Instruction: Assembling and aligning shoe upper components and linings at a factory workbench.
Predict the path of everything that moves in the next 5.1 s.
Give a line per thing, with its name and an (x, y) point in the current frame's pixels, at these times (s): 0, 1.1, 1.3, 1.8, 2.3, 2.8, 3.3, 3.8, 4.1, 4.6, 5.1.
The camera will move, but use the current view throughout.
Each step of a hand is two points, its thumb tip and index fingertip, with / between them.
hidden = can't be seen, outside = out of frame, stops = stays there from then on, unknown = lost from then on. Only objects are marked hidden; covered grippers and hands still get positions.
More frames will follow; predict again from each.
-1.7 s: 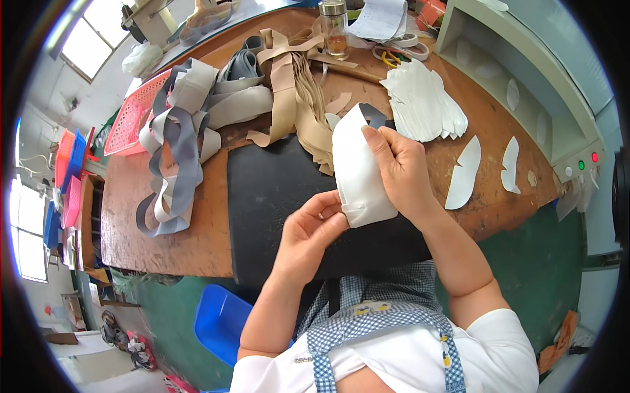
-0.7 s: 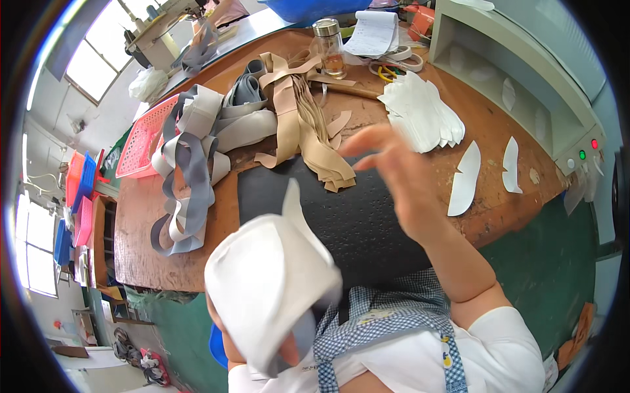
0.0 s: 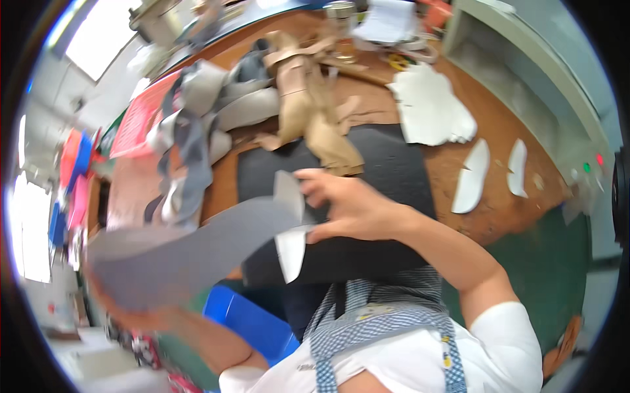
grey shoe upper loop with white backing: (182, 260) (316, 197) (296, 214) (298, 224) (298, 224) (298, 224) (298, 224) (298, 224) (298, 224) (288, 221) (312, 244)
tan lining strip: (293, 98) (293, 98) (293, 98) (293, 98) (297, 126) (328, 114) (413, 132) (420, 191) (419, 181) (437, 226) (317, 221)
left hand: (117, 275)/(90, 258) (301, 252)/(287, 219) (318, 277)/(311, 243) (302, 170)/(276, 143) (301, 131)/(308, 120) (288, 72)/(280, 54) (338, 41)/(330, 37) (415, 207)/(405, 199) (336, 241)/(327, 223) (296, 231)/(292, 219) (321, 283)/(328, 253)
right hand: (310, 228)/(301, 176) (535, 113)/(534, 115) (548, 107)/(547, 113) (416, 99)/(409, 91) (318, 74)/(293, 96) (324, 96)/(317, 92) (439, 137)/(427, 124) (443, 194)/(428, 174) (443, 143)/(440, 166) (469, 252)/(439, 222) (313, 228)/(304, 220)

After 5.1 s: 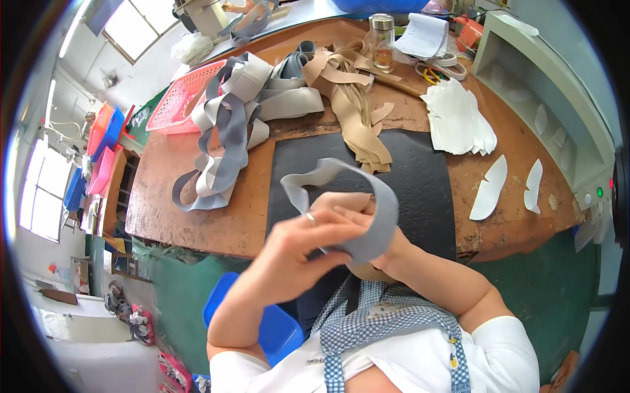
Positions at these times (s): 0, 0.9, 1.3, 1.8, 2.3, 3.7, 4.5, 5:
grey shoe upper loop with white backing: (349, 204) (358, 194) (354, 192) (356, 192) (356, 191) (347, 200) (345, 208) (331, 212)
tan lining strip: (346, 206) (359, 233) (357, 234) (358, 233) (356, 233) (361, 207) (361, 202) (345, 207)
left hand: (344, 258)/(356, 229) (347, 230)/(338, 218) (345, 226)/(339, 206) (344, 224)/(341, 211) (332, 223)/(328, 216) (339, 242)/(336, 236) (342, 250)/(342, 230) (343, 242)/(345, 227)
right hand: (344, 209)/(336, 202) (371, 214)/(362, 201) (367, 215)/(359, 203) (368, 219)/(358, 204) (373, 217)/(382, 187) (371, 207)/(368, 193) (366, 205)/(364, 195) (354, 211)/(349, 199)

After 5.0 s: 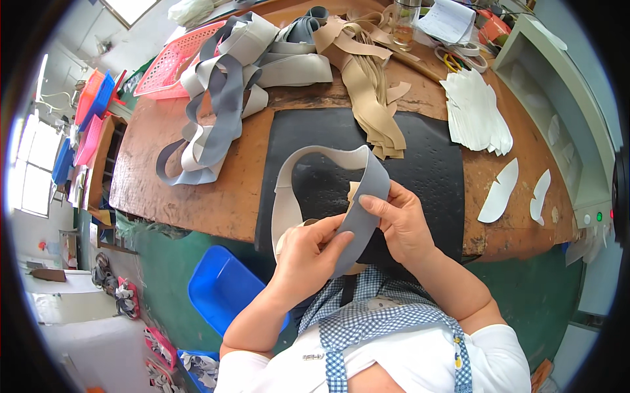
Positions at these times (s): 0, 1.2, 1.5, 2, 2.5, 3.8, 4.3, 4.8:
grey shoe upper loop with white backing: (345, 206) (339, 207) (337, 208) (339, 209) (344, 199) (317, 196) (318, 199) (310, 206)
tan lining strip: (352, 195) (347, 180) (349, 172) (351, 164) (313, 244) (346, 162) (333, 167) (325, 177)
left hand: (349, 236)/(351, 218) (350, 217)/(352, 213) (355, 214)/(356, 212) (349, 210)/(349, 206) (367, 248)/(361, 239) (319, 204)/(340, 175) (323, 227)/(307, 210) (319, 228)/(320, 207)
right hand: (364, 202)/(359, 187) (361, 200)/(355, 183) (366, 185)/(365, 175) (365, 195)/(372, 185) (370, 146)/(373, 135) (364, 253)/(359, 231) (350, 254)/(346, 230) (342, 265)/(343, 243)

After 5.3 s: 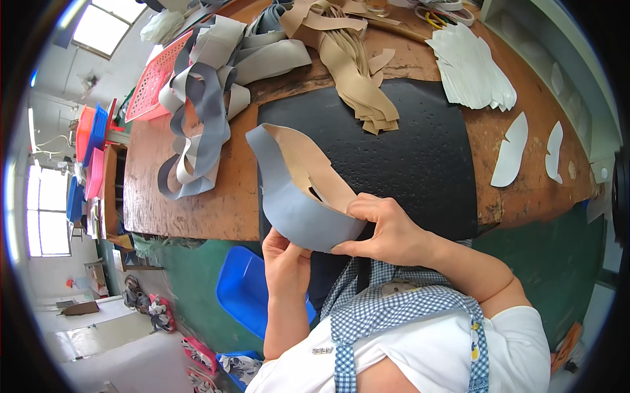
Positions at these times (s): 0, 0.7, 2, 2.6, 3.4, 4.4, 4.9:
left hand: (301, 231)/(292, 210) (304, 228)/(298, 213) (302, 216)/(296, 203) (315, 219)/(309, 204) (332, 224)/(324, 208) (299, 212)/(295, 195) (300, 206)/(295, 192)
right hand: (341, 252)/(343, 230) (337, 254)/(349, 237) (347, 231)/(359, 227) (340, 228)/(347, 223) (345, 223)/(352, 221) (327, 224)/(329, 214) (321, 218)/(327, 209)

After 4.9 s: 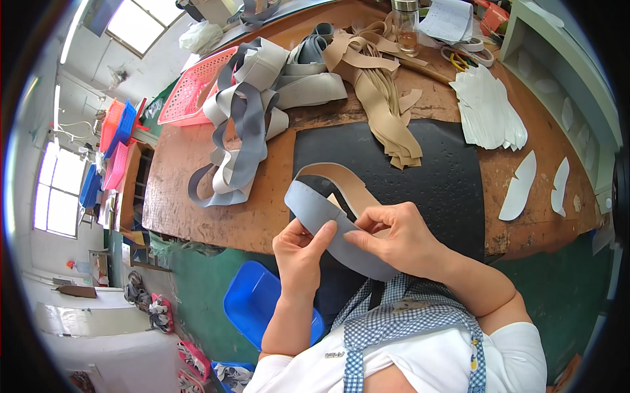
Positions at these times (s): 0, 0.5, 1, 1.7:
grey shoe upper loop with white backing: (333, 218) (341, 223) (340, 223) (346, 225)
right hand: (351, 238)/(355, 231) (360, 234)/(371, 234) (356, 232)/(360, 229) (357, 234)/(362, 232)

